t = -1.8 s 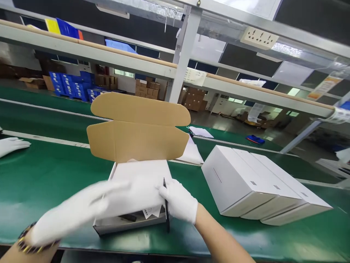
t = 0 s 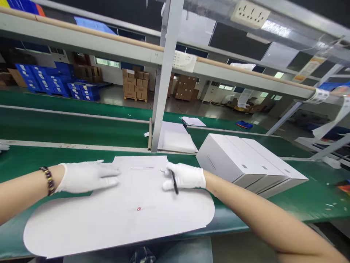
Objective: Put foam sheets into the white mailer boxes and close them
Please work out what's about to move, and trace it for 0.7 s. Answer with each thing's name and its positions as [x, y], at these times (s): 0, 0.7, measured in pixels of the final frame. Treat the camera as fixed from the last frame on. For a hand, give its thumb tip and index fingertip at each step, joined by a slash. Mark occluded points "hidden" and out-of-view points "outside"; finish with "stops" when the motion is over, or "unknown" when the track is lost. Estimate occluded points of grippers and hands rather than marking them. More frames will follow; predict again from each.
white mailer box: [134, 197] [147, 161]
black pen: [174, 181] [160, 176]
left hand: [116, 186]/[122, 174] [142, 183]/[150, 165]
right hand: [162, 189]/[166, 177] [158, 188]/[157, 169]

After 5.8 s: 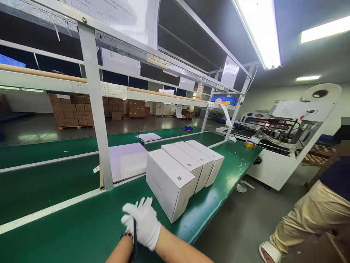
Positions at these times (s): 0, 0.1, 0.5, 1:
black pen: hidden [143, 223] [170, 200] [136, 203]

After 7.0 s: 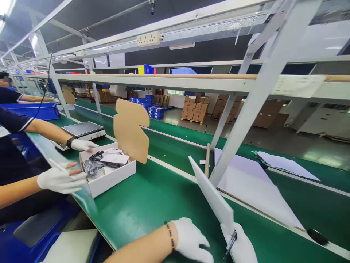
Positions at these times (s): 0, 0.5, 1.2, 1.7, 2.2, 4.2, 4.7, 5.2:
white mailer box: [112, 164] [114, 168] [184, 235] [181, 217] [191, 225] hidden [191, 236] [191, 261]
white foam sheet: [212, 194] [223, 187] [226, 243] [170, 221] [183, 239] [180, 237] [181, 241] hidden
black pen: [230, 245] [238, 252] outside outside [209, 253] hidden [284, 253] outside
left hand: [212, 260]/[206, 249] [114, 183]/[115, 182] [170, 238]/[180, 216] [148, 194]/[151, 180] [187, 239]/[185, 206] unknown
right hand: [220, 222]/[223, 227] [230, 227]/[229, 227] outside outside/[196, 241] outside/[207, 218] unknown

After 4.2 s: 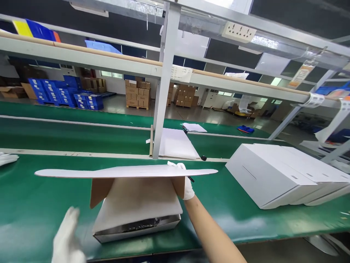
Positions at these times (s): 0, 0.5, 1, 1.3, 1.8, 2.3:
white mailer box: hidden [137, 192] [139, 207] [138, 203] [146, 169] [145, 180]
black pen: hidden [181, 168] [167, 194] [157, 224] [158, 184] [177, 191]

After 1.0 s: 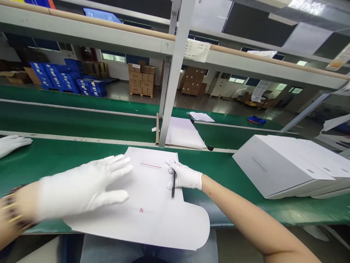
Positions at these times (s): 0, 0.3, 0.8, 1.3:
white mailer box: [148, 194] [146, 190] [153, 158] [152, 168]
black pen: [174, 183] [164, 208] [165, 172] [184, 179]
left hand: [126, 191]/[131, 168] [132, 211]/[137, 183] [151, 173]/[159, 160] [131, 174]/[128, 170]
right hand: [165, 189]/[162, 168] [157, 222]/[161, 193] [159, 179]/[163, 160] [178, 179]/[181, 180]

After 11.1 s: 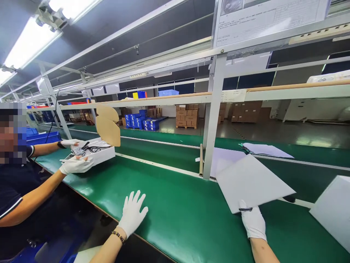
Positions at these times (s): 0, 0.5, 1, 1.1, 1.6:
white mailer box: [98, 148] [124, 169] [146, 185] [159, 189] [192, 202]
white foam sheet: hidden hidden [240, 176] [239, 171] [191, 198]
black pen: hidden hidden [244, 212] [250, 222] [208, 223]
left hand: [143, 206]/[144, 194] [123, 187]/[120, 181] [169, 204]/[165, 209] [185, 217]/[182, 221] [174, 184]/[174, 179]

